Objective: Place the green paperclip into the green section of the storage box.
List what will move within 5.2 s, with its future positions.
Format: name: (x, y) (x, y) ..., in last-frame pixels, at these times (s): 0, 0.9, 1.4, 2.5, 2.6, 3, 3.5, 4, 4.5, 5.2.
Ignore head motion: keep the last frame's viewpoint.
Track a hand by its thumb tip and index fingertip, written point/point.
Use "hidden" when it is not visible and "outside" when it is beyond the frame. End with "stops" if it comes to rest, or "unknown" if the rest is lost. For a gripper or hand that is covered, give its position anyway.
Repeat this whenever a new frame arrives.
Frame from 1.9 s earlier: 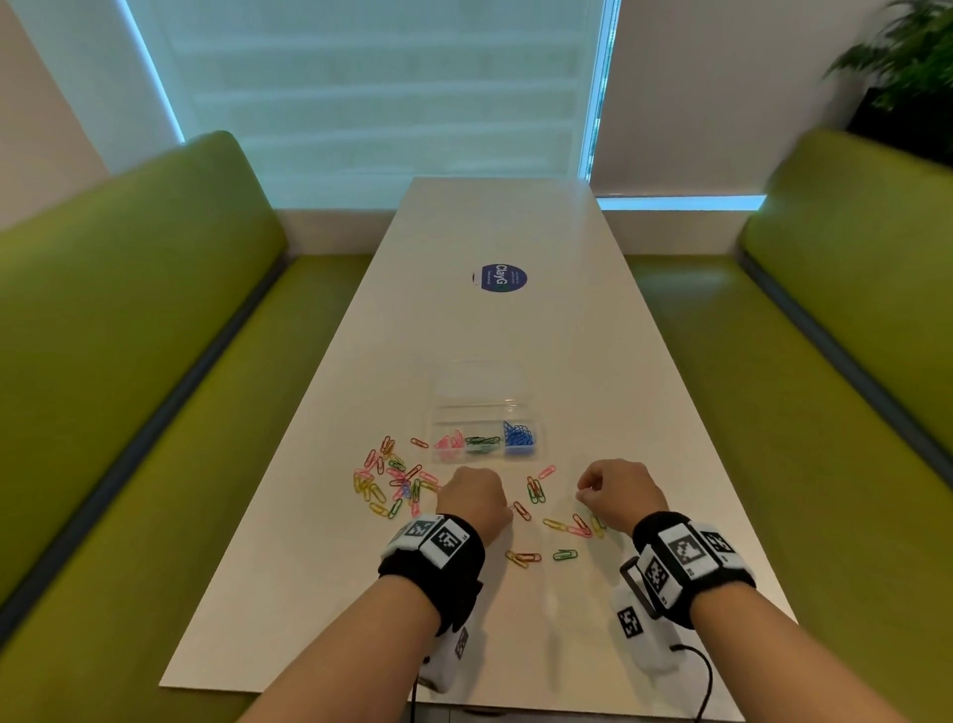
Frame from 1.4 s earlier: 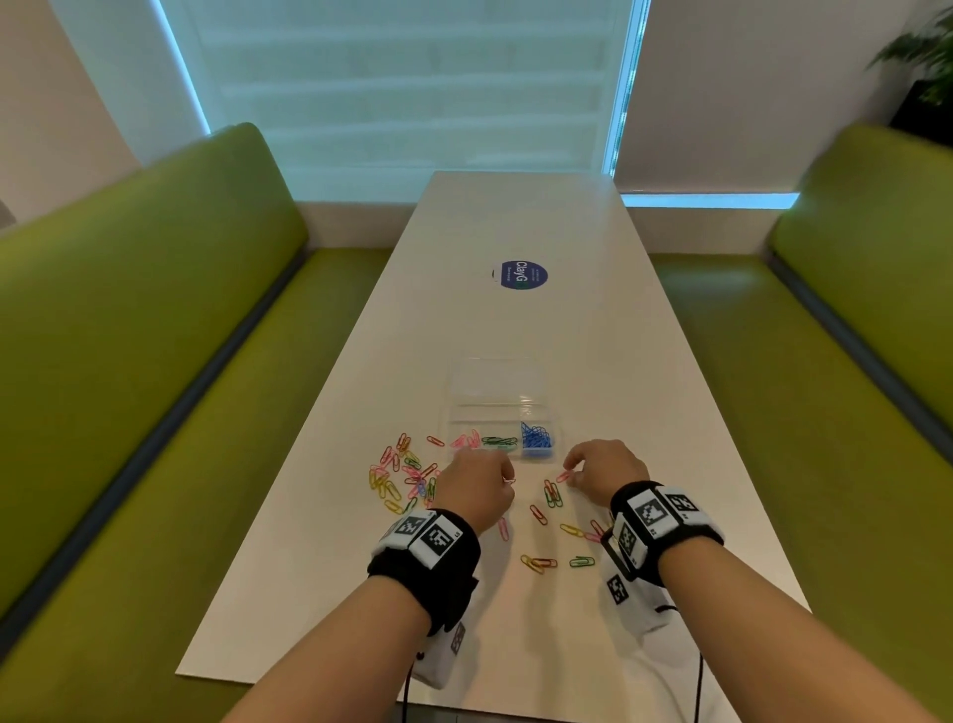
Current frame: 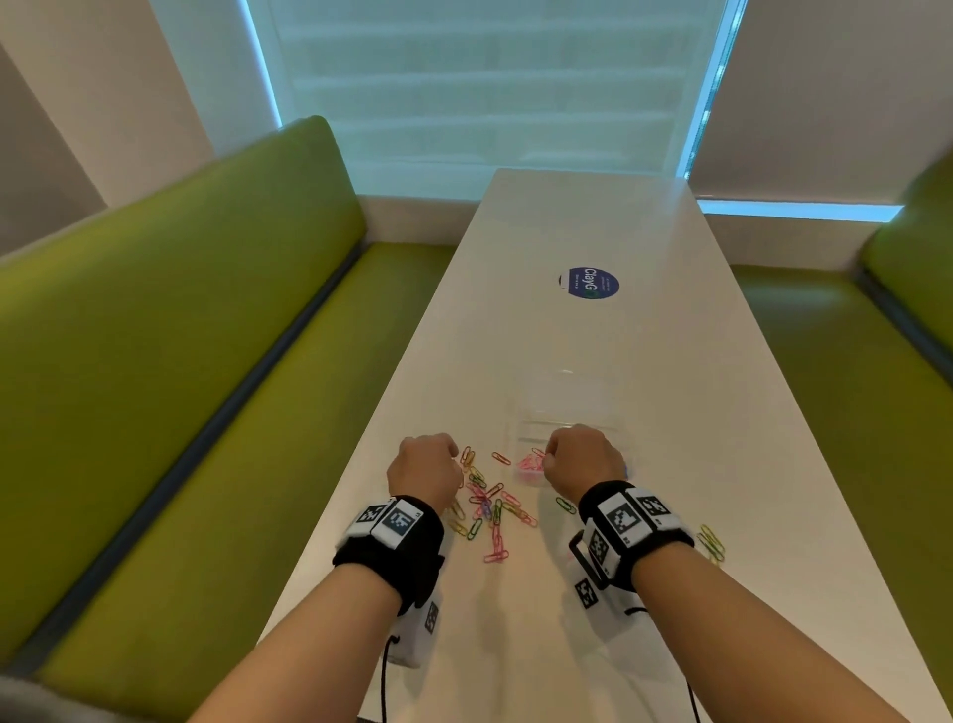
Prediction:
left hand: (445, 452)/(453, 440) (479, 501)/(474, 491) (464, 494)/(464, 486) (470, 497)/(467, 496) (467, 499)/(464, 497) (453, 496)/(454, 495) (457, 482)/(464, 478) (504, 450)/(511, 447) (520, 433)/(522, 428) (431, 453)/(428, 448)
right hand: (553, 447)/(550, 451) (524, 478)/(520, 474) (482, 509)/(463, 503) (508, 514)/(501, 510) (499, 509)/(496, 502) (494, 513)/(495, 505) (496, 525)/(500, 525) (552, 461)/(542, 461) (570, 453)/(560, 455) (528, 441)/(520, 441)

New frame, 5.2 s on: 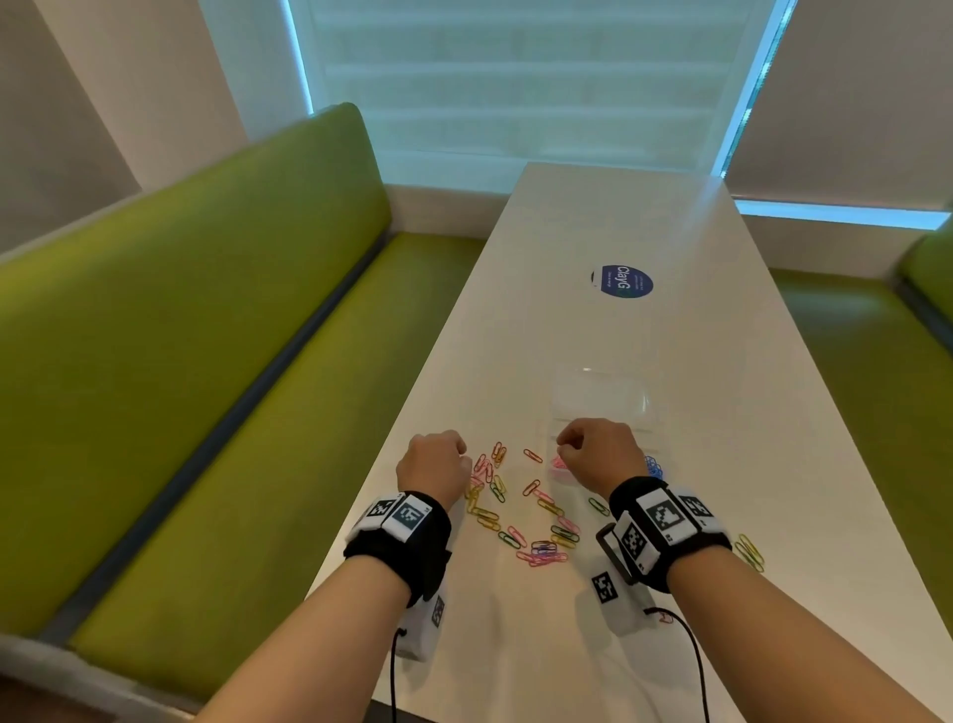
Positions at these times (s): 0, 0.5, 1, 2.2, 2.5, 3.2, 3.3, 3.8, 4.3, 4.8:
pink paperclip: hidden hidden hidden (530, 457) (549, 460) (569, 457) (569, 457) (574, 466) stops
red paperclip: hidden hidden hidden (538, 462) (555, 463) (574, 459) (574, 458) (578, 468) (574, 478) (578, 476)
left hand: (465, 448)/(461, 442) (481, 458)/(473, 460) (491, 462)/(490, 463) (521, 452)/(525, 441) (540, 459)/(553, 449) (572, 461)/(570, 449) (568, 461)/(571, 451) (570, 468)/(573, 457) (559, 461)/(558, 454) (560, 467)/(560, 457)
right hand: (565, 441)/(555, 440) (560, 451)/(552, 450) (558, 471)/(552, 466) (533, 467)/(539, 472) (563, 459)/(554, 460) (582, 451)/(568, 452) (582, 450)/(567, 451) (582, 469)/(571, 462) (581, 477)/(571, 470) (590, 477)/(577, 472)

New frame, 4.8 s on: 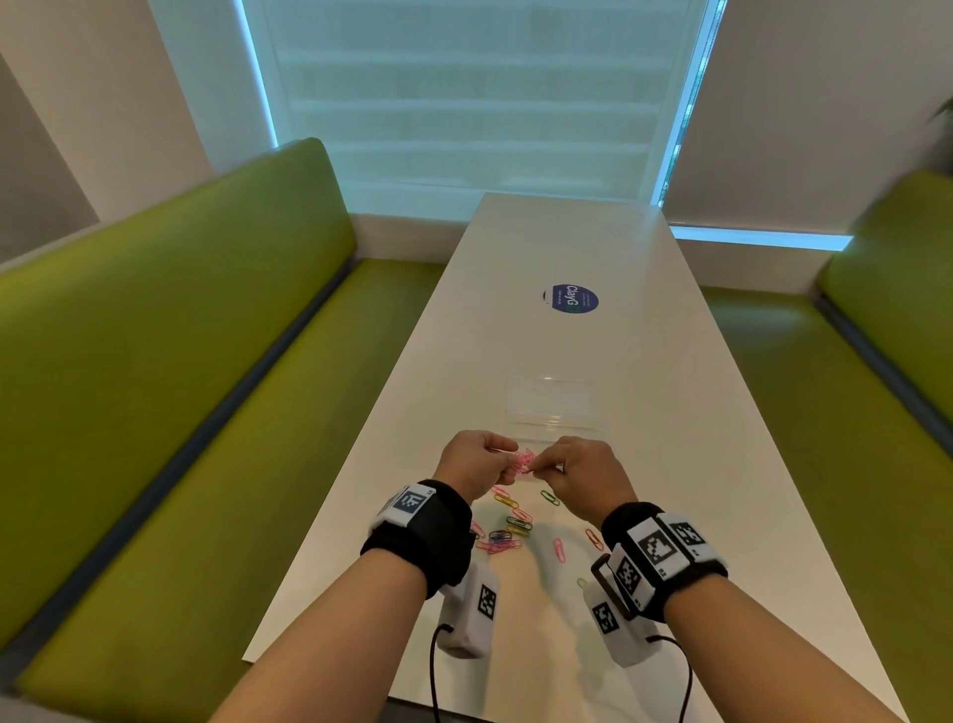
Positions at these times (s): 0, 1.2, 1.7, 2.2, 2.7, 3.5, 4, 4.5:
left hand: (511, 460)/(512, 451) (532, 480)/(532, 457) (542, 484)/(541, 476) (522, 472)/(525, 460) (522, 462)/(525, 461) (516, 440)/(519, 442) (514, 441)/(514, 442) (512, 448)/(513, 441)
right hand: (536, 465)/(526, 463) (543, 477)/(525, 479) (543, 476)/(534, 477) (535, 478)/(530, 478) (535, 473)/(531, 470) (535, 464)/(534, 467) (524, 456)/(528, 464) (527, 446)/(517, 455)

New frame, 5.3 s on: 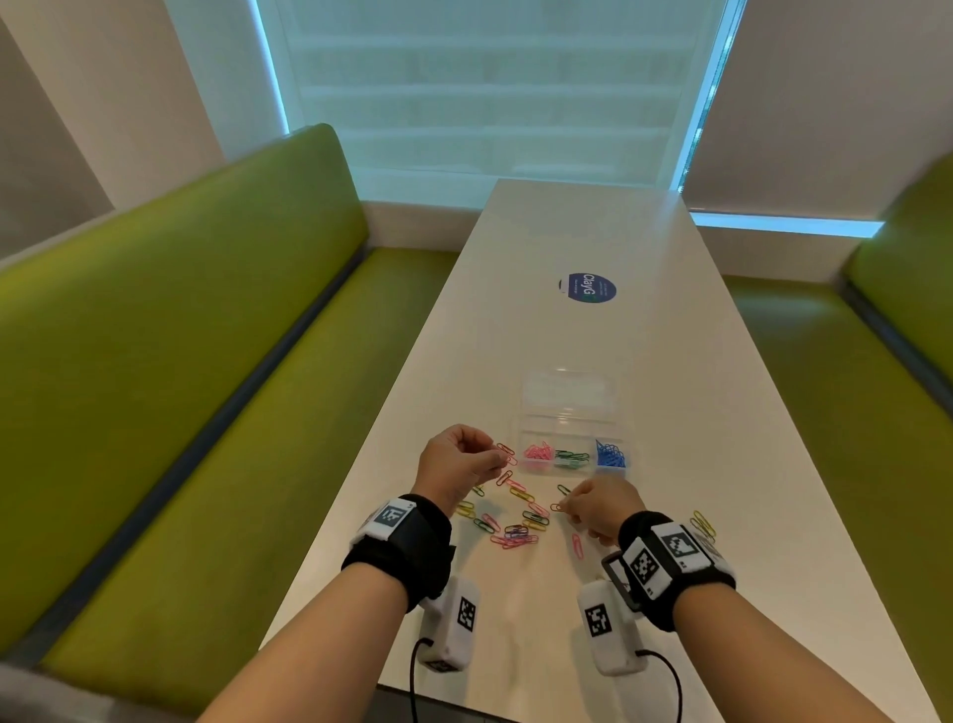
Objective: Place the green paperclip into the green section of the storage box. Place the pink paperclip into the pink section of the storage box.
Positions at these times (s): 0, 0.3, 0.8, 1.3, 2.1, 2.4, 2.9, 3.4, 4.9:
pink paperclip: (506, 455) (529, 457) (544, 437) hidden hidden hidden hidden hidden hidden
left hand: (506, 457)/(492, 446) (507, 450)/(499, 444) (496, 445)/(493, 439) (498, 466)/(494, 464) (519, 481)/(514, 474) (523, 448)/(518, 448) (538, 424)/(528, 419) (520, 437)/(512, 439) (536, 497)/(531, 485)
right hand: (560, 501)/(564, 514) (544, 460)/(541, 458) (553, 432)/(548, 440) (562, 430)/(555, 434) (613, 481)/(606, 486) (584, 478)/(578, 479) (574, 484)/(570, 481) (533, 507)/(542, 511) (571, 484)/(572, 484)

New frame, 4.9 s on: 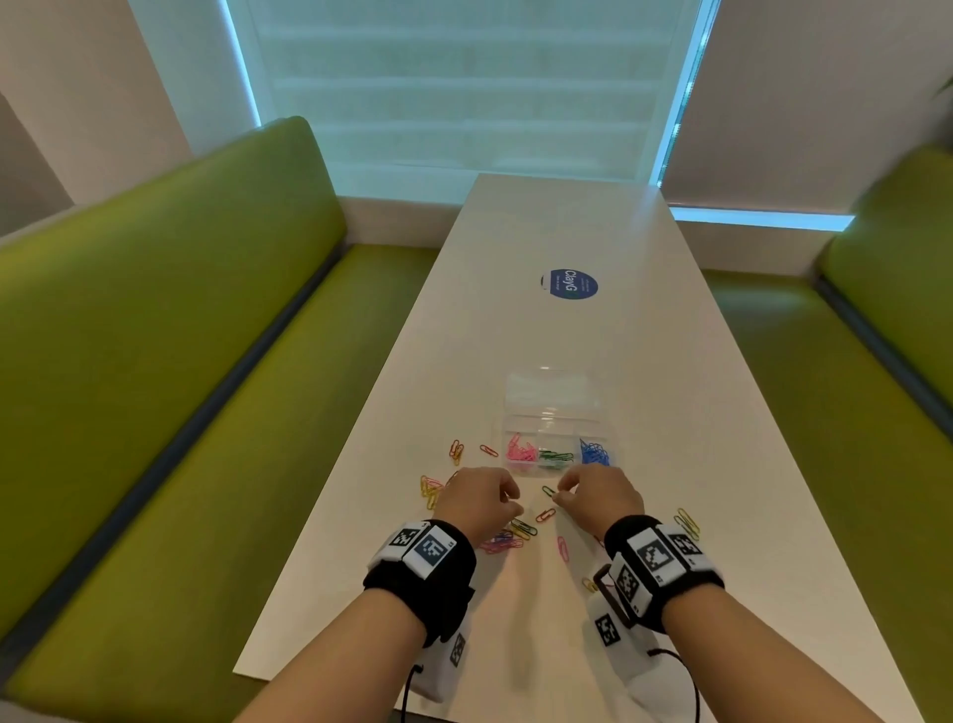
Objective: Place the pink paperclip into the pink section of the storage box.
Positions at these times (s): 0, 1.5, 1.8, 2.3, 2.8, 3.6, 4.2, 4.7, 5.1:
green paperclip: (548, 492) (569, 457) (570, 446) (558, 454) hidden hidden hidden hidden hidden
left hand: (520, 500)/(515, 488) (531, 491)/(520, 495) (525, 510)/(515, 500) (512, 475)/(517, 471) (550, 436)/(559, 438) (572, 479)/(572, 479) (578, 487)/(577, 479) (612, 501)/(612, 498) (661, 526)/(660, 513)
right hand: (555, 485)/(556, 485) (579, 460)/(589, 473) (574, 448)/(586, 461) (577, 440)/(585, 453) (689, 497)/(690, 502) (689, 539)/(704, 551) (697, 531)/(695, 531) (701, 531)/(703, 541) (696, 529)/(690, 535)

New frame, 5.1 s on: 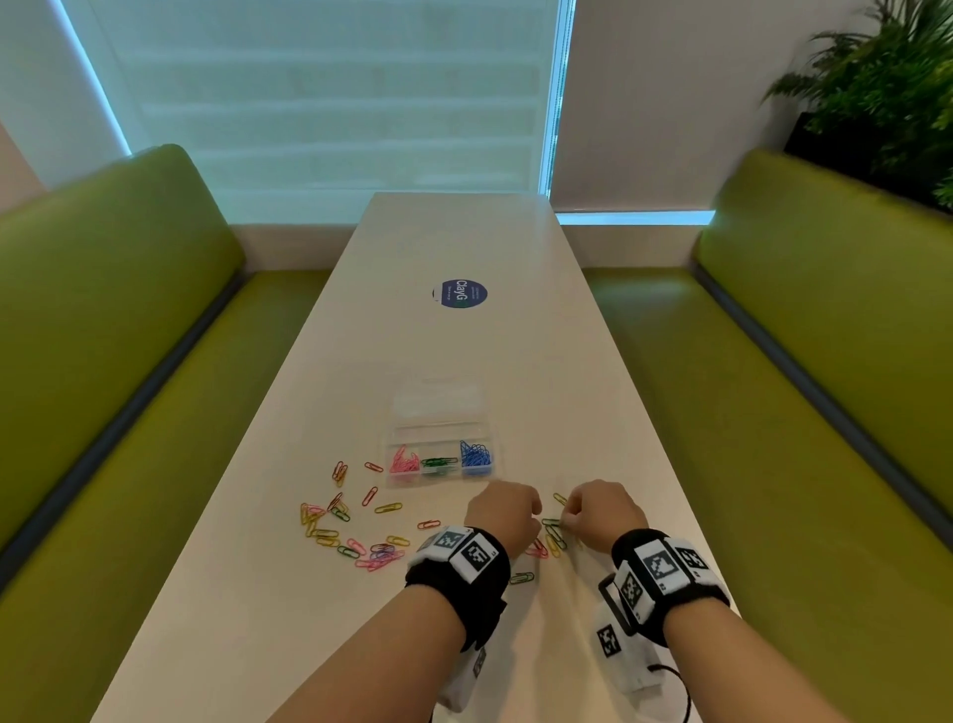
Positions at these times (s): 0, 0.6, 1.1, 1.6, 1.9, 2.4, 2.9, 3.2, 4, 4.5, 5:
green paperclip: hidden hidden hidden hidden (533, 502) (531, 503) (523, 511) (500, 497) (446, 461) stops
left hand: (533, 513)/(536, 501) (541, 507)/(547, 501) (478, 448)/(482, 452) (427, 452)/(433, 442) (500, 472)/(498, 457) (515, 490)/(518, 494) (512, 503)/(510, 505) (461, 455)/(460, 460) (429, 446)/(429, 443) (500, 509)/(496, 494) (499, 513)/(489, 514)
right hand: (567, 510)/(563, 516) (565, 523)/(564, 531) (544, 538)/(554, 529) (542, 536)/(548, 541) (541, 509)/(537, 502) (544, 513)/(532, 501) (537, 519)/(524, 504) (539, 509)/(526, 500) (500, 520)/(511, 518) (531, 511)/(549, 515) (542, 514)/(559, 518)

